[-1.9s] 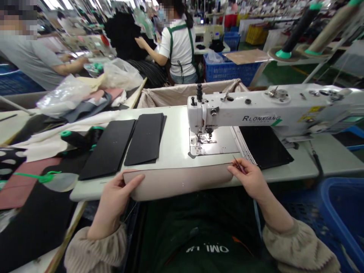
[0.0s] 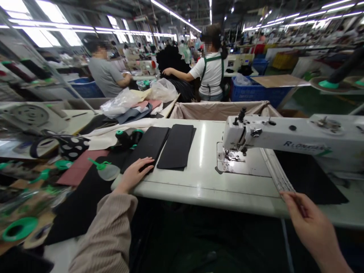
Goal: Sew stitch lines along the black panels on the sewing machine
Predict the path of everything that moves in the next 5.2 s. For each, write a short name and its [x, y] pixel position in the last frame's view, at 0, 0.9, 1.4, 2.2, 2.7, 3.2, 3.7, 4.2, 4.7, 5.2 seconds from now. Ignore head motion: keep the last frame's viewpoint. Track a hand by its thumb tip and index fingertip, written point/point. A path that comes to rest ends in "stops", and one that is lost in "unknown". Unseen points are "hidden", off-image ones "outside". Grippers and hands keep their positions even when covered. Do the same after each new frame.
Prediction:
black panel with beige backing: [309, 176] [310, 170] [323, 175] [212, 206] [215, 186] [216, 184] [216, 185] [216, 183] [213, 174] [213, 165]
right hand: [282, 199]/[280, 192] [314, 201]/[300, 188] [335, 207]/[321, 191] [231, 185]/[221, 176] [235, 171]/[229, 162] stops

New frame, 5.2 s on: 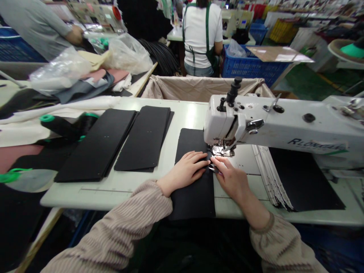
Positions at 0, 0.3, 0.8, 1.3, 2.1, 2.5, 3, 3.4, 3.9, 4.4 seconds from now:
black panel with beige backing: [192, 165] [193, 158] [195, 146] [195, 138] [194, 126] [195, 124] [196, 125] [196, 126] [180, 162] [193, 200]
left hand: [204, 170]/[210, 164] [204, 169]/[210, 164] [202, 168]/[210, 163] [202, 168]/[210, 161] [203, 161]/[208, 152] [204, 161]/[209, 151] [203, 161]/[208, 150] [204, 162]/[208, 150] [202, 169]/[193, 153] [191, 225]/[204, 203]
right hand: [218, 169]/[212, 158] [218, 170]/[212, 158] [219, 170]/[213, 159] [218, 170]/[213, 159] [219, 170]/[213, 159] [219, 170]/[213, 159] [219, 171]/[213, 159] [219, 171]/[213, 159] [221, 172]/[215, 162] [264, 212]/[254, 202]

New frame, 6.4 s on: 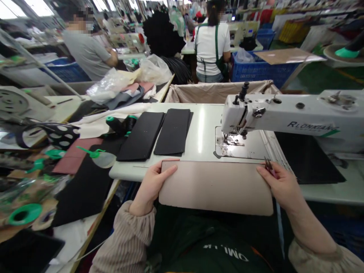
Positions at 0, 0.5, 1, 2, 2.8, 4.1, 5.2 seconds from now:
black panel with beige backing: [215, 186] [130, 107] [141, 135] stops
black panel with beige backing: [308, 158] [308, 158] [308, 159] [208, 176] [213, 171] [212, 156] [212, 135]
small thread snips: [270, 167] [272, 172] [306, 183] hidden hidden hidden hidden
left hand: [177, 168]/[177, 162] [104, 124]/[104, 115] [153, 152]/[155, 143] [218, 161]/[222, 149] unknown
right hand: [259, 169]/[257, 167] [263, 169]/[260, 167] [304, 184]/[298, 170] [233, 155]/[226, 146] stops

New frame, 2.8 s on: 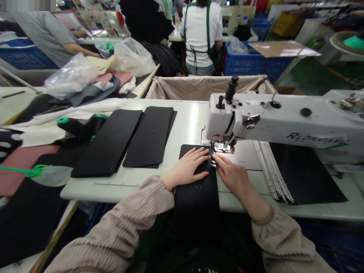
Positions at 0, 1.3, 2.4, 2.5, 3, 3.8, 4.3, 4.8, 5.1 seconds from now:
black panel with beige backing: [197, 186] [195, 167] [196, 141] [196, 139] [196, 130] [197, 124] [197, 124] [198, 126] [193, 132]
right hand: [219, 166]/[213, 155] [220, 166]/[213, 155] [220, 166]/[213, 155] [220, 166]/[214, 155] [220, 167]/[214, 155] [220, 167]/[214, 156] [220, 167]/[214, 156] [220, 166]/[214, 156] [224, 166]/[220, 162]

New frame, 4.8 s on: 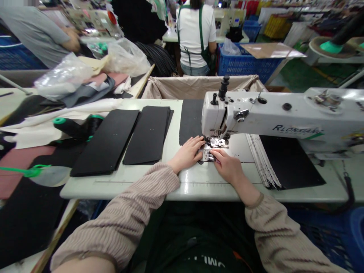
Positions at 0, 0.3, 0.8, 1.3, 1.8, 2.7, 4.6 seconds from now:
black panel with beige backing: [194, 123] [190, 127] [172, 185] [201, 183] [202, 181] [202, 179] [107, 140]
small thread snips: [215, 159] [221, 159] [238, 164] [261, 170] [265, 212] [251, 204] [295, 197]
left hand: [202, 152]/[206, 143] [201, 149]/[200, 139] [186, 206]/[183, 186] [195, 210]/[208, 195] [249, 207]/[249, 205] [175, 201]/[183, 191] [220, 147]/[232, 151]
right hand: [216, 161]/[210, 151] [219, 159]/[216, 156] [228, 143]/[222, 149] [258, 175]/[248, 175] [263, 213]/[263, 216] [250, 204]/[244, 194] [290, 195]/[288, 178]

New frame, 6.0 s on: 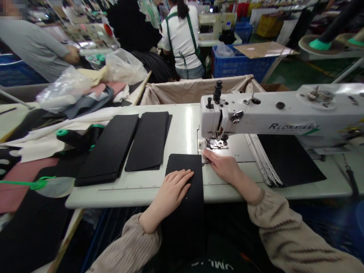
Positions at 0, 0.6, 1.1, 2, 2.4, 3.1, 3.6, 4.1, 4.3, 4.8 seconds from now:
black panel with beige backing: [184, 196] [198, 182] [199, 181] [197, 177] [195, 167] [194, 151] [194, 141] [192, 134] [192, 130] [192, 124]
left hand: [189, 186]/[195, 173] [210, 168]/[208, 149] [210, 169]/[209, 149] [207, 166]/[210, 154] [206, 164]/[209, 153] [205, 161]/[209, 154] [203, 160]/[208, 153] [202, 159]/[208, 152] [202, 157]/[207, 151] [203, 155]/[205, 145]
right hand: [213, 162]/[204, 152] [218, 161]/[211, 151] stops

